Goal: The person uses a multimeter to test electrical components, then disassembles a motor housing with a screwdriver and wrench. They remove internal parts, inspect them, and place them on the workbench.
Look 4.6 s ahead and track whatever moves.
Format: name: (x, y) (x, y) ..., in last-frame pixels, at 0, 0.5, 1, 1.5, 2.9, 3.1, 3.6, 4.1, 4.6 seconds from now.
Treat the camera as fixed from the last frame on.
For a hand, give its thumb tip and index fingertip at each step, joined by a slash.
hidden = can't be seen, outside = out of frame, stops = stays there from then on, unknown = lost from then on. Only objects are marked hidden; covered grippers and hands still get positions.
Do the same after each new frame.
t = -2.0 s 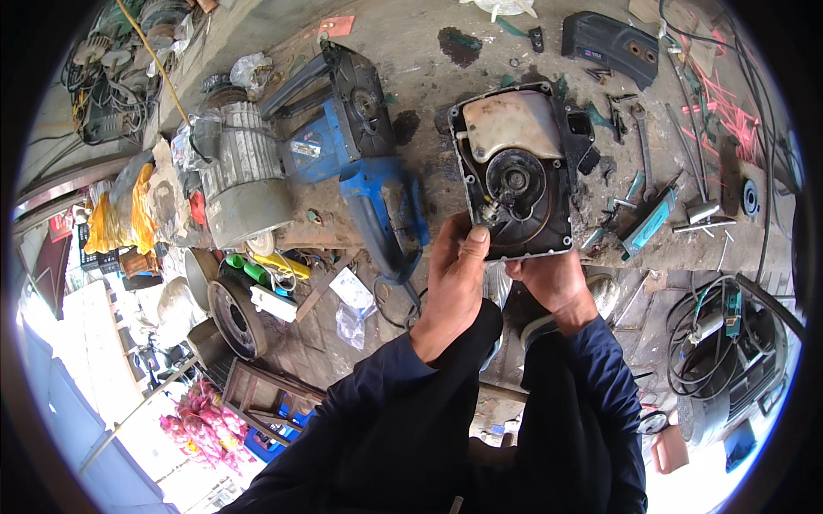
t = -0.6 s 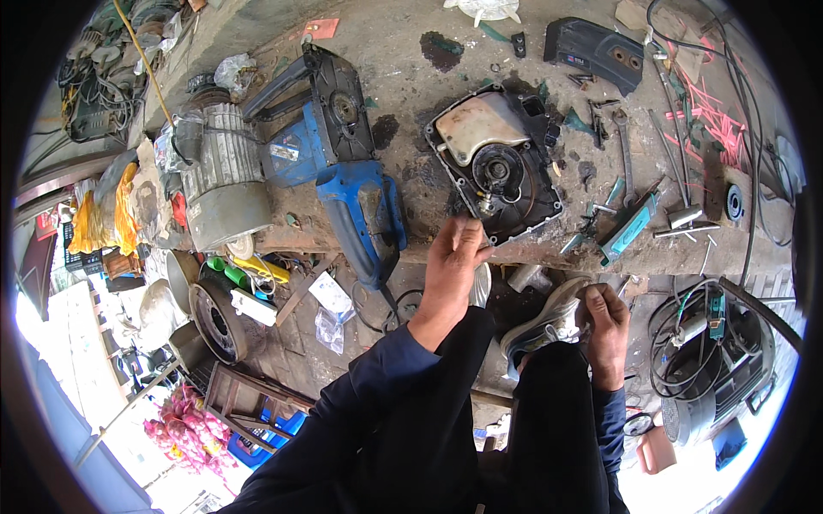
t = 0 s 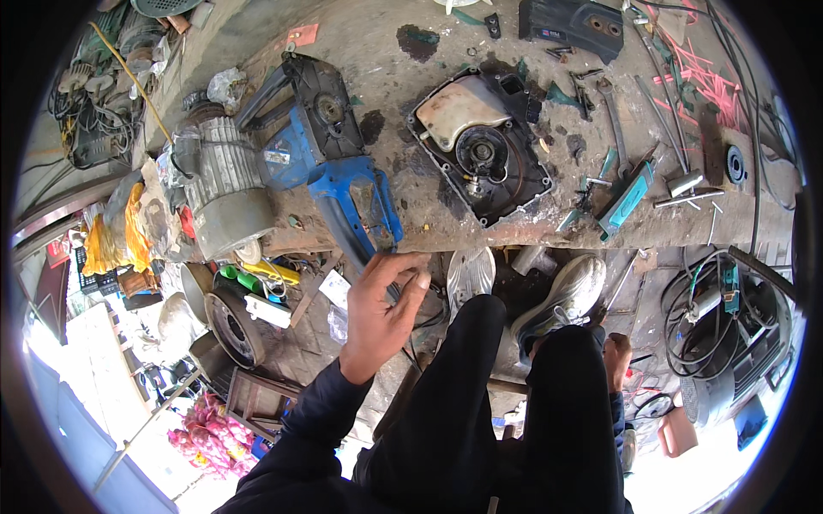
left hand: (423, 273)/(421, 257) (374, 250)/(381, 232) (384, 249)/(383, 221) (418, 245)/(418, 224) (450, 233)/(448, 217) (450, 230)/(447, 215) unknown
right hand: (615, 330)/(608, 340) (603, 338)/(604, 340) (588, 332)/(599, 326) (582, 328)/(593, 327) (593, 326)/(596, 332) stops

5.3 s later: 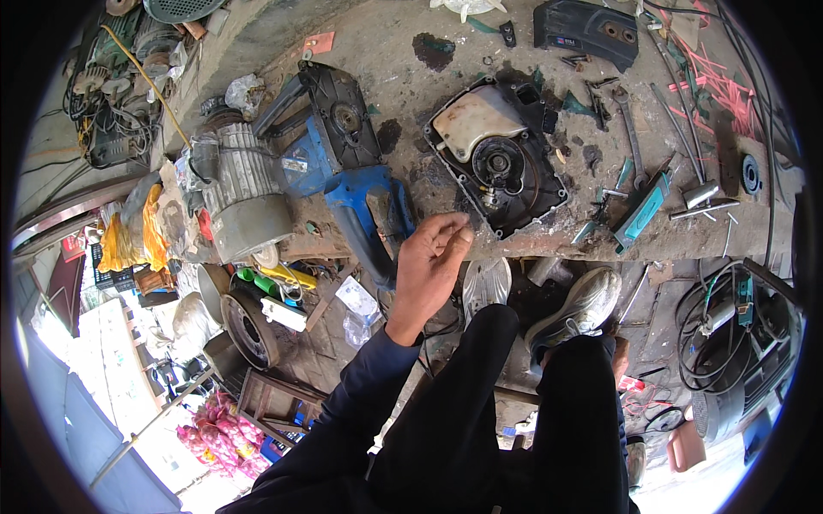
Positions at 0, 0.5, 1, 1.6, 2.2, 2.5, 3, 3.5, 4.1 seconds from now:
wooden-handled screwdriver: (622, 316) (622, 316) (622, 316) (621, 316) (610, 318) (557, 260) (561, 244) stops
left hand: (467, 232)/(464, 219) (458, 225)/(458, 214) (434, 217)/(441, 209) (444, 226)/(449, 216) (506, 209)/(497, 208) (507, 203)/(500, 207) stops
right hand: (609, 335)/(613, 341) (596, 344)/(608, 342) (609, 385)/(604, 392) (591, 344)/(604, 345) (636, 376)/(655, 342) (622, 323)/(622, 277) (628, 298)/(624, 255) (629, 286)/(625, 247) (628, 287)/(628, 251)

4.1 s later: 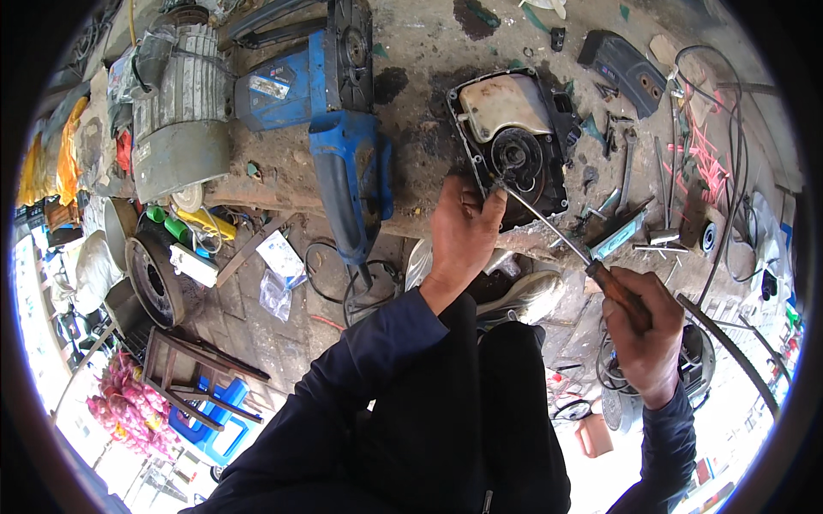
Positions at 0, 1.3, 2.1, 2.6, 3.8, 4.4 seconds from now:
wooden-handled screwdriver: (579, 254) (575, 255) (571, 256) (572, 263) (580, 277) (582, 275)
left hand: (500, 192)/(483, 195) (498, 189)/(478, 193) (496, 188)/(474, 193) (500, 192)/(479, 196) (471, 157)/(479, 153) (476, 151)/(480, 148)
right hand: (611, 303)/(618, 274) (604, 300)/(611, 270) (598, 298)/(605, 271) (597, 319)/(607, 287) (583, 316)/(595, 289) (585, 315)/(595, 287)

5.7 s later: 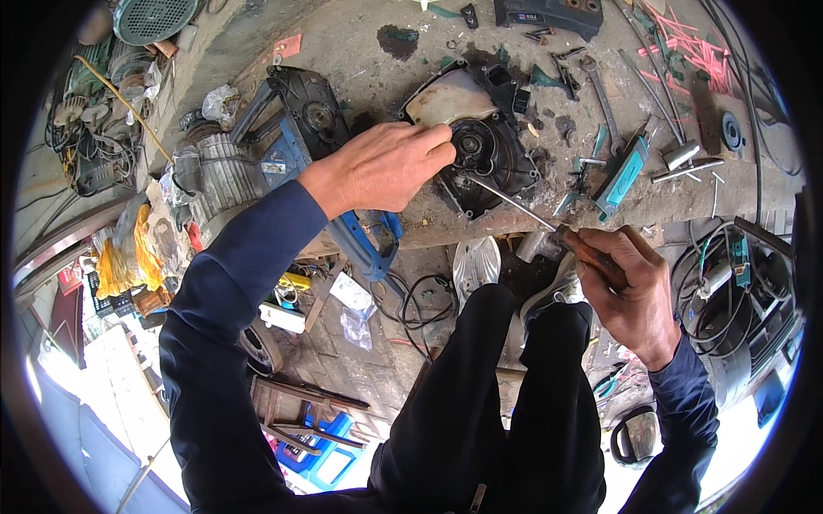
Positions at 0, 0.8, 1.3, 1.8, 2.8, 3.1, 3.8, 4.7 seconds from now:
wooden-handled screwdriver: (550, 229) (548, 226) (547, 226) (545, 225) (649, 211) (662, 158) (649, 144) (649, 144)
left hand: (419, 167)/(430, 159) (419, 174)/(423, 165) (408, 171)/(416, 169) (406, 170)/(415, 171) (427, 169)/(431, 161) (439, 164)/(433, 154) (437, 157)/(418, 152) (428, 154)/(414, 149)
right hand: (592, 270)/(587, 237) (588, 267)/(586, 235) (586, 264)/(583, 234) (587, 264)/(584, 231) (669, 256)/(676, 228) (672, 192)/(678, 176) (575, 193)/(584, 168) (515, 184)/(525, 152)

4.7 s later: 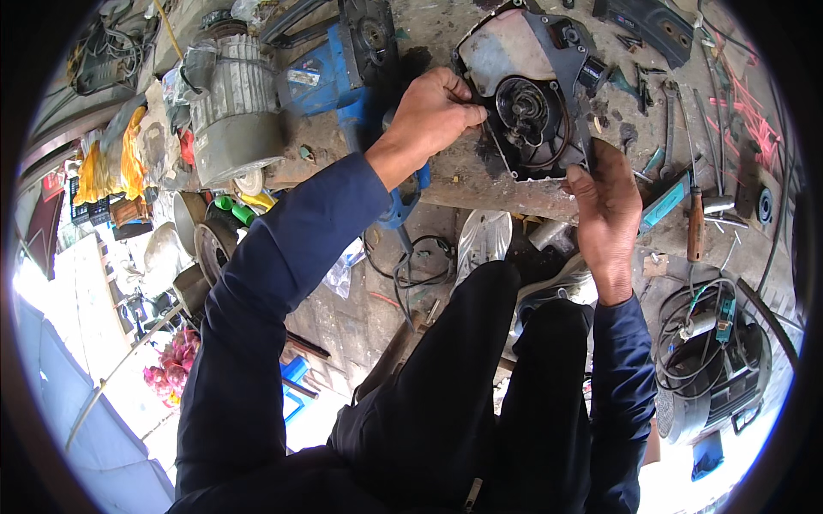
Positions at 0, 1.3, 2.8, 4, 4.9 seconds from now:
left hand: (480, 110)/(466, 101) (479, 102)/(477, 81) (479, 114)/(493, 106) (452, 100)/(474, 90) (481, 179)/(476, 168)
right hand: (570, 171)/(586, 143) (580, 150)/(578, 139) (702, 252)/(701, 252) (541, 400)/(540, 400) (536, 404)/(536, 413)

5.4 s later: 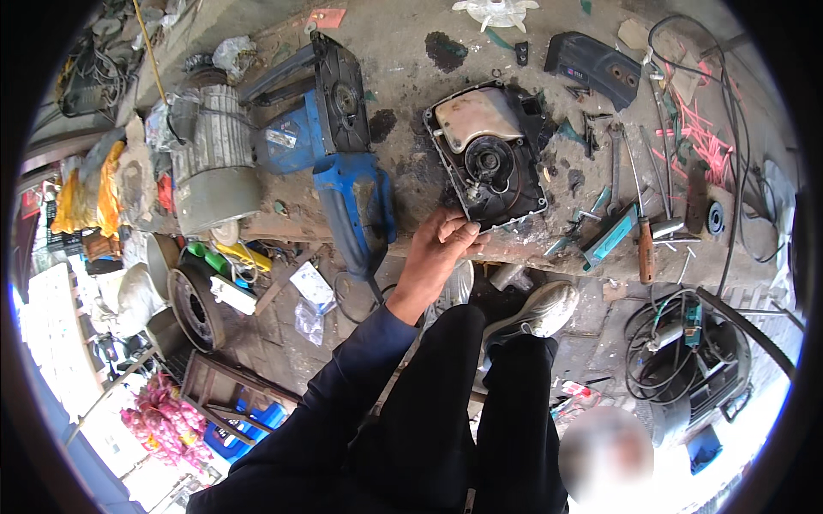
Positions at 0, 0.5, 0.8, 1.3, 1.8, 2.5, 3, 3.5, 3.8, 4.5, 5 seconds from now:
black motor housing with beige tank: (487, 154) (495, 156) (503, 154) (505, 156) (505, 154) (508, 154) (506, 156) (509, 155) (509, 155) (510, 155) (486, 122)
orange and black screwdriver: hidden (665, 356) (581, 248) (542, 207) (529, 208) (531, 205) (493, 217) (489, 208) (488, 203) (504, 203) hidden
left hand: (472, 226)/(474, 216) (496, 232)/(488, 221) (509, 232)/(503, 224) (513, 231)/(504, 222) (513, 231)/(502, 223) (516, 232)/(504, 221) (513, 231)/(502, 221) (514, 230)/(502, 223) (513, 230)/(503, 223) (514, 230)/(503, 222) (477, 225)/(469, 214)
right hand: (550, 458)/(554, 460) (692, 416)/(718, 405) (631, 295)/(665, 258) (595, 232)/(606, 195) (583, 238)/(584, 206) (578, 219)/(591, 174) (550, 267)/(516, 225) (543, 249)/(509, 195) (543, 235)/(518, 187) (562, 230)/(531, 168) (462, 302)/(498, 205)

